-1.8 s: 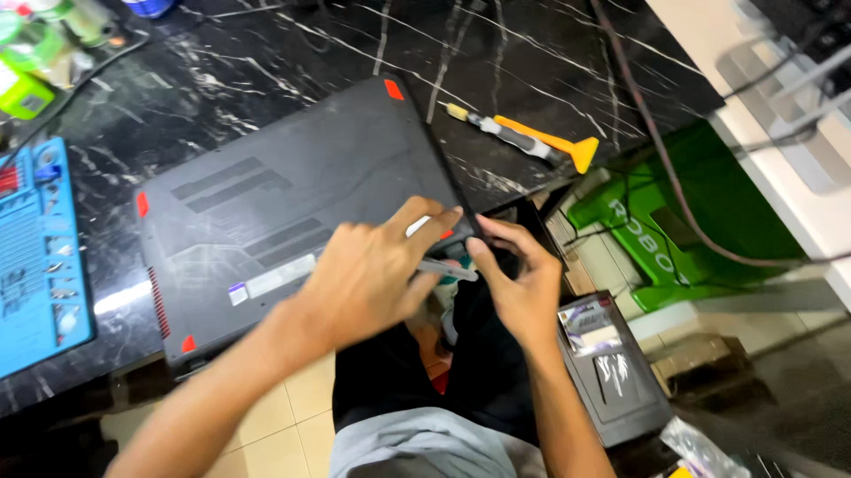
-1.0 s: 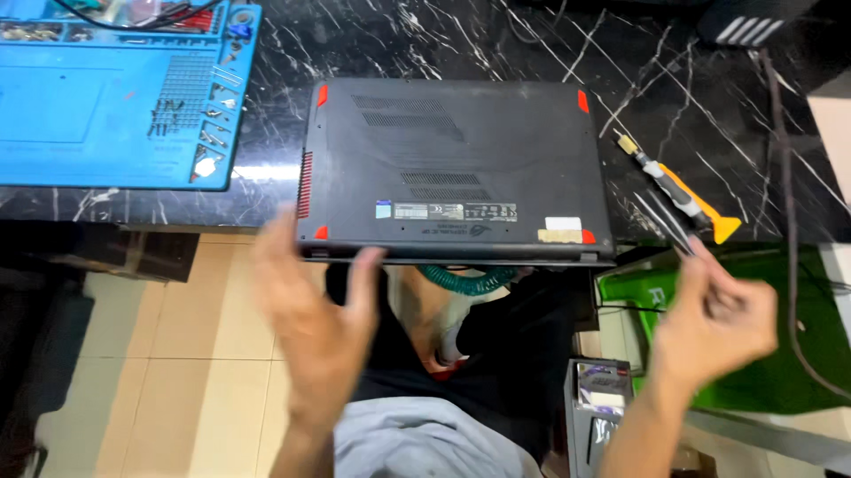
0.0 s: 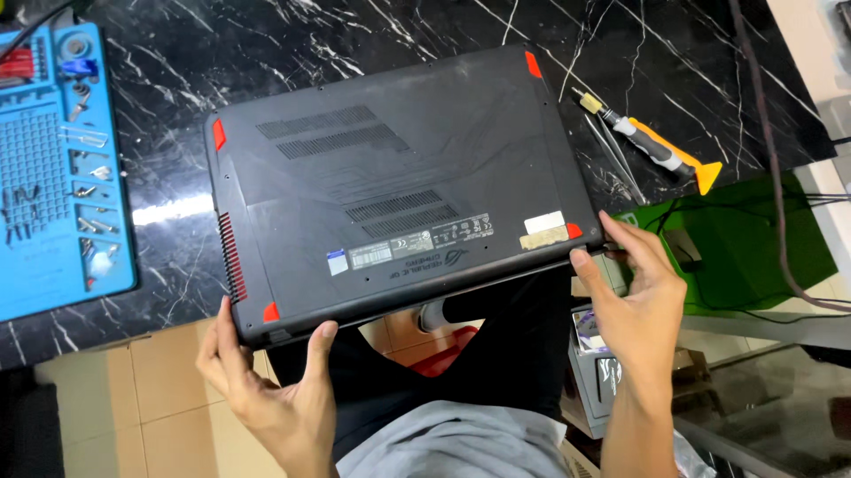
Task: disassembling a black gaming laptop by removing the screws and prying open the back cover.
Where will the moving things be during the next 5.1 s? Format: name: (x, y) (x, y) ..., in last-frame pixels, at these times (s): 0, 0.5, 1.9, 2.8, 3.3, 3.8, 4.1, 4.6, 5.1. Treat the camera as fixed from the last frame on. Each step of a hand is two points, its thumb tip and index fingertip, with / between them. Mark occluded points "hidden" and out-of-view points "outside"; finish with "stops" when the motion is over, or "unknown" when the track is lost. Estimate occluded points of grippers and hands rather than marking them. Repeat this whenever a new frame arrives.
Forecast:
black gaming laptop: (399, 193) (407, 196) (413, 192) (423, 182) (424, 176) (424, 171) (425, 173) (428, 170) (406, 189)
left hand: (329, 321)/(224, 299) (318, 327)/(220, 306) (325, 325)/(228, 302) (317, 325)/(214, 310) (319, 328)/(214, 314) (315, 328)/(214, 311) (308, 329)/(216, 310) (309, 329)/(211, 309) (313, 326)/(226, 308)
right hand: (583, 249)/(607, 213) (477, 79)/(471, 42) (409, 73)/(416, 73) (184, 165)/(249, 95) (198, 154)/(234, 90) (204, 137)/(235, 115) (203, 135)/(228, 107) (198, 132)/(222, 101) (229, 167)/(261, 133)

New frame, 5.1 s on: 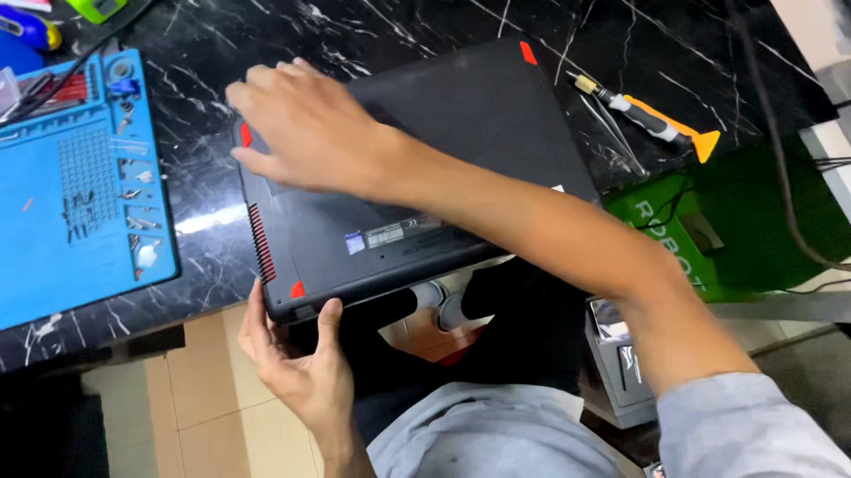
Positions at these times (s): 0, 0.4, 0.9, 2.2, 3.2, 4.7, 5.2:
black gaming laptop: (415, 175) (404, 192) (399, 187) (398, 185) (405, 189) (372, 198) (372, 198)
metal tweezers: (613, 133) (613, 133) (613, 133) (613, 133) (613, 133) (607, 125) (695, 201)
left hand: (332, 299)/(255, 282) (334, 302)/(263, 281) (327, 306)/(263, 284) (324, 309)/(260, 286) (318, 306)/(257, 284) (378, 284)/(320, 272) (593, 243)/(591, 222)
right hand: (255, 158)/(282, 127) (628, 202)/(624, 183) (611, 236)/(618, 208) (617, 242)/(623, 202) (609, 253)/(615, 208) (624, 149)/(631, 155) (738, 168)/(746, 171)

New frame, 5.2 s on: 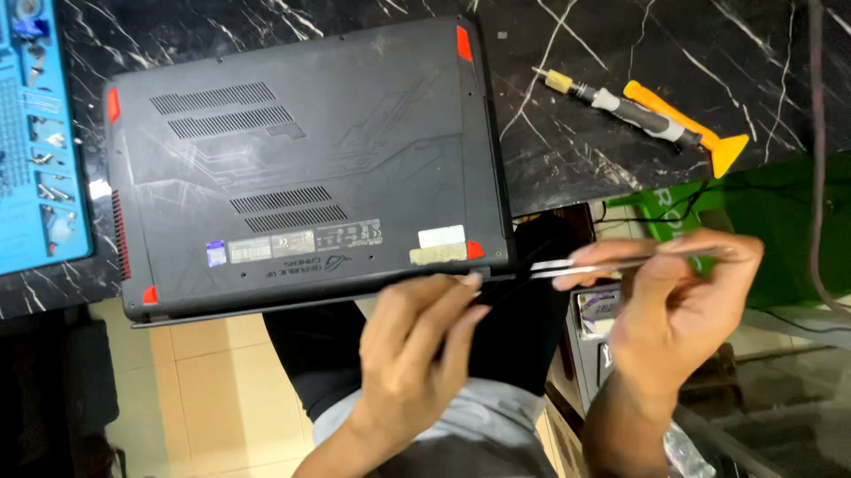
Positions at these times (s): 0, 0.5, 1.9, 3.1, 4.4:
metal tweezers: (625, 262) (560, 348) hidden (582, 228) (581, 247)
left hand: (474, 304)/(469, 284) (485, 319)/(519, 304) (485, 265)/(472, 252) stops
right hand: (671, 242)/(681, 248) (570, 370)/(585, 355) (513, 280)/(500, 277) (578, 216)/(611, 227) (576, 239)/(631, 266)

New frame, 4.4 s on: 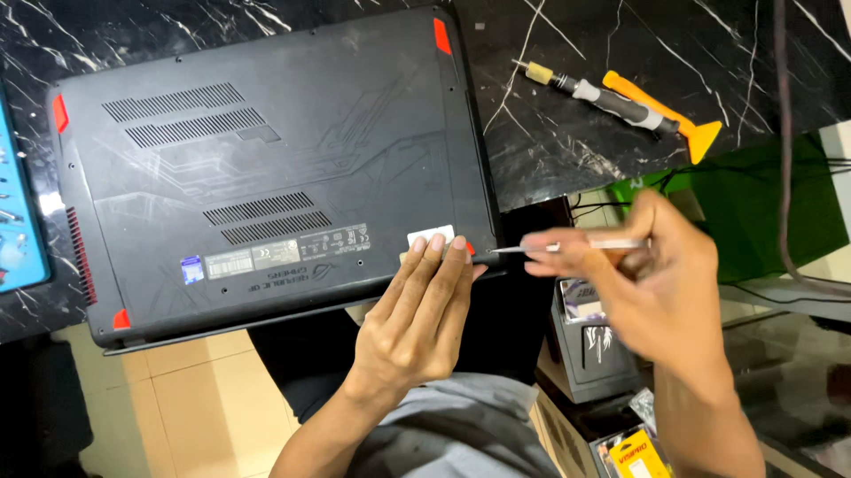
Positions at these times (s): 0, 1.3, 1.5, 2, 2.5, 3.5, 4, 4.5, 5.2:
black gaming laptop: (277, 186) (280, 186) (279, 192) (271, 216) (271, 216) (259, 205) stops
metal tweezers: (572, 247) (568, 250) (571, 250) (565, 256) (570, 249) (567, 258) (562, 262) (566, 258) (587, 258)
left hand: (481, 266)/(467, 257) (480, 269)/(469, 257) (478, 271)/(467, 261) (533, 151)/(544, 144) (548, 179)/(572, 160) (443, 267)/(481, 258) (403, 298)/(416, 272) unknown
right hand: (568, 241)/(623, 264) (563, 241)/(579, 251) (564, 242)/(569, 250) (554, 253)/(555, 253) (558, 246)/(550, 246) (549, 251)/(528, 254) (552, 255)/(532, 251) (552, 254)/(536, 249) (549, 257)/(538, 248)

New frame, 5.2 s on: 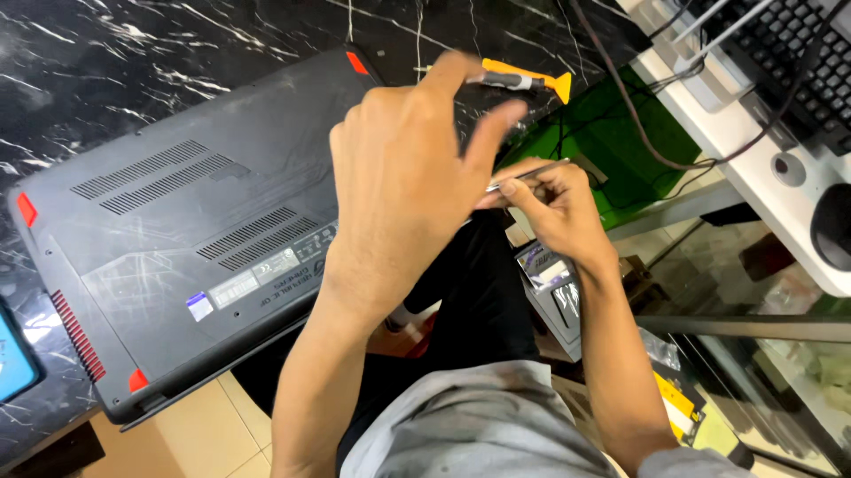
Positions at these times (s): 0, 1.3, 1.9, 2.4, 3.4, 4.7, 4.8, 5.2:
metal tweezers: (527, 175) (509, 180) (504, 179) (503, 167) (503, 169) (506, 172) stops
left hand: (503, 130)/(475, 76) (116, 365)/(69, 365) (240, 336)/(91, 350) (245, 336)/(103, 347) (243, 337)/(106, 349) (240, 340)/(104, 350) (242, 340)/(97, 352) (233, 341)/(96, 351)
right hand: (500, 184)/(489, 186) (497, 179)/(487, 185) (488, 180)/(482, 183) (486, 172)/(482, 183) (491, 178)/(482, 185) stops

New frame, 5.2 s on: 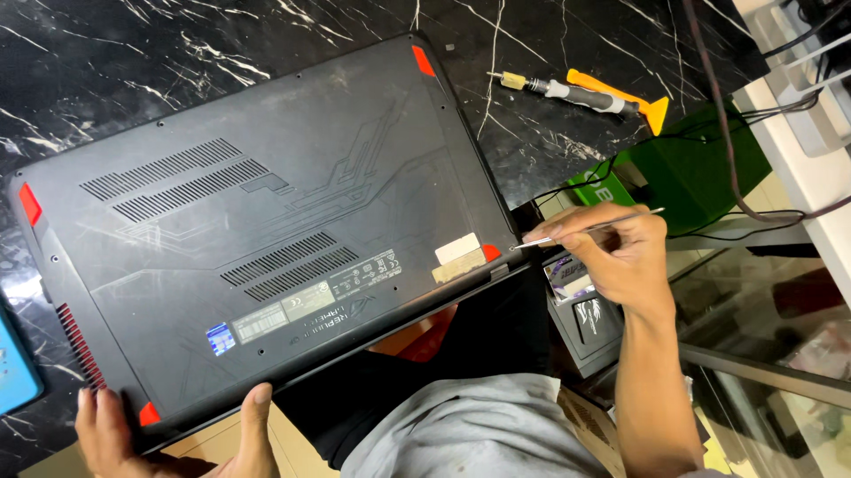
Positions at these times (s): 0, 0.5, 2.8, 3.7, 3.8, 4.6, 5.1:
left hand: (251, 377)/(100, 392) (141, 433)/(105, 394) unknown

